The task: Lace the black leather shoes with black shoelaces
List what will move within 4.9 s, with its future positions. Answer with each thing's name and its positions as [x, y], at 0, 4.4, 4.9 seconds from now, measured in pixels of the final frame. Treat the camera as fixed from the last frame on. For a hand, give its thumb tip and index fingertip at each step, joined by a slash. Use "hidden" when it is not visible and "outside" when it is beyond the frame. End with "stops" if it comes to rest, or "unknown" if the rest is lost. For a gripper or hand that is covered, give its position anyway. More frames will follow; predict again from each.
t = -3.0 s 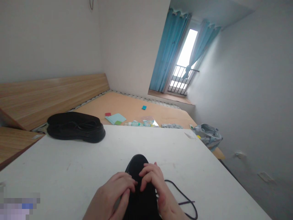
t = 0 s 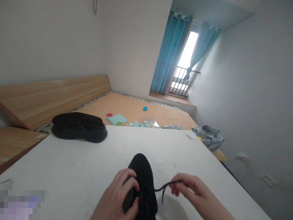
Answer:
black leather shoe: [135, 197] [130, 187] [128, 187]
black shoelace: [166, 185] [131, 184] [132, 179]
left hand: [132, 197]/[137, 194] [117, 184]/[128, 176] [120, 186]/[129, 174]

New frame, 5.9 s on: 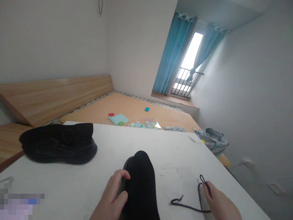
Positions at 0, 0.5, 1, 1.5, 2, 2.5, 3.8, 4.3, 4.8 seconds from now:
black leather shoe: [130, 196] [132, 195] [138, 197] [141, 204] [142, 207] [136, 204] [130, 199] [130, 201] [136, 199]
black insole: [144, 185] [149, 187] [155, 187] [167, 192] hidden hidden hidden hidden hidden
left hand: [123, 192]/[127, 180] [126, 191]/[134, 181] [133, 212]/[145, 195] [134, 185]/[139, 184] [126, 203]/[151, 195] [123, 204]/[148, 194] [122, 203]/[148, 193] [123, 205]/[149, 190] [123, 205]/[148, 190]
right hand: [200, 186]/[199, 189] [159, 175]/[152, 175] [162, 201]/[159, 186] [176, 212]/[176, 216] unknown

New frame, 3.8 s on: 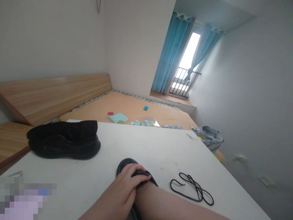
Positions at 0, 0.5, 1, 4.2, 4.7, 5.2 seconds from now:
black leather shoe: [135, 186] [134, 188] [138, 187] [146, 186] [149, 185] [147, 186]
left hand: [129, 189]/[151, 180] [129, 191]/[152, 178] [129, 190]/[151, 178] [140, 197]/[131, 195] [135, 209]/[137, 192] unknown

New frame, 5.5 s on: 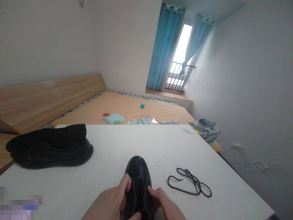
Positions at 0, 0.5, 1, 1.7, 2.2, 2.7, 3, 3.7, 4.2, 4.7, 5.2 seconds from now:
black leather shoe: [138, 189] [139, 191] [139, 198] stops
black shoelace: [192, 182] [181, 181] [149, 183] [163, 150] [167, 164] [147, 166] [151, 167] [151, 168] [151, 167] [151, 168] [137, 176]
left hand: [132, 214]/[131, 197] [129, 214]/[129, 198] [141, 210]/[143, 176] [97, 160]/[99, 155] [115, 168]/[113, 156] [126, 179]/[124, 162] [125, 185]/[128, 168] [132, 184]/[132, 185] [133, 181]/[134, 178] [130, 181]/[131, 180] [125, 176]/[121, 180]
right hand: [148, 215]/[144, 190] [177, 181]/[174, 176] [147, 181]/[151, 185] [235, 147]/[234, 141] [224, 145]/[222, 146] [157, 174]/[158, 170] [128, 193]/[126, 191] [138, 180]/[137, 185] [137, 184]/[137, 187] [142, 182]/[135, 183] [149, 176]/[146, 183]

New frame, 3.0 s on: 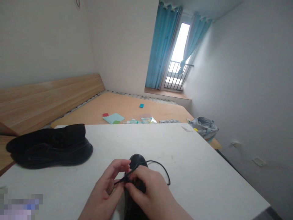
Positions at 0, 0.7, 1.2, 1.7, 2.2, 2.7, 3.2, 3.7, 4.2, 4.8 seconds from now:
black leather shoe: [135, 197] [135, 197] [135, 197] [135, 197] [135, 197] [135, 197] [135, 197] [135, 197] [146, 194] [146, 197]
black shoelace: [149, 163] [149, 163] [149, 162] [149, 163] [135, 171] [148, 161] [128, 157] [149, 161] [152, 161] [152, 162]
left hand: [125, 181]/[127, 165] [131, 180]/[131, 181] [132, 177]/[133, 175] [129, 178]/[130, 177] [124, 172]/[121, 176] [100, 161]/[102, 154] [92, 162]/[90, 151] [117, 165]/[124, 162] [142, 185]/[147, 181] [146, 179]/[150, 182]
right hand: [128, 189]/[126, 186] [137, 176]/[136, 181] [136, 179]/[136, 183] [141, 178]/[134, 179] [147, 172]/[144, 178] [158, 150]/[157, 155] [158, 158]/[157, 164] [155, 162]/[154, 163] [155, 179]/[154, 175] [152, 182]/[152, 177]

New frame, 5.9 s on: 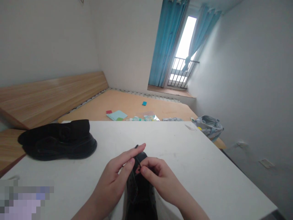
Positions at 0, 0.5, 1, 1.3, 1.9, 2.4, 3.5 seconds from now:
black leather shoe: [141, 191] [141, 191] [138, 184] [138, 187] [134, 189] [131, 191] [135, 187]
black shoelace: [138, 163] [123, 156] [123, 157] [120, 159] [139, 161] [137, 166] [149, 168]
left hand: [134, 158]/[144, 148] [129, 164]/[131, 167] [125, 172]/[126, 177] [127, 170]/[127, 182] [134, 168]/[137, 171] [134, 168]/[139, 166] [123, 163]/[127, 166]
right hand: [138, 166]/[137, 175] [133, 169]/[135, 175] [135, 179]/[134, 176] [137, 174]/[133, 177] [137, 161]/[139, 167] [136, 162]/[140, 173] [146, 172]/[145, 191]

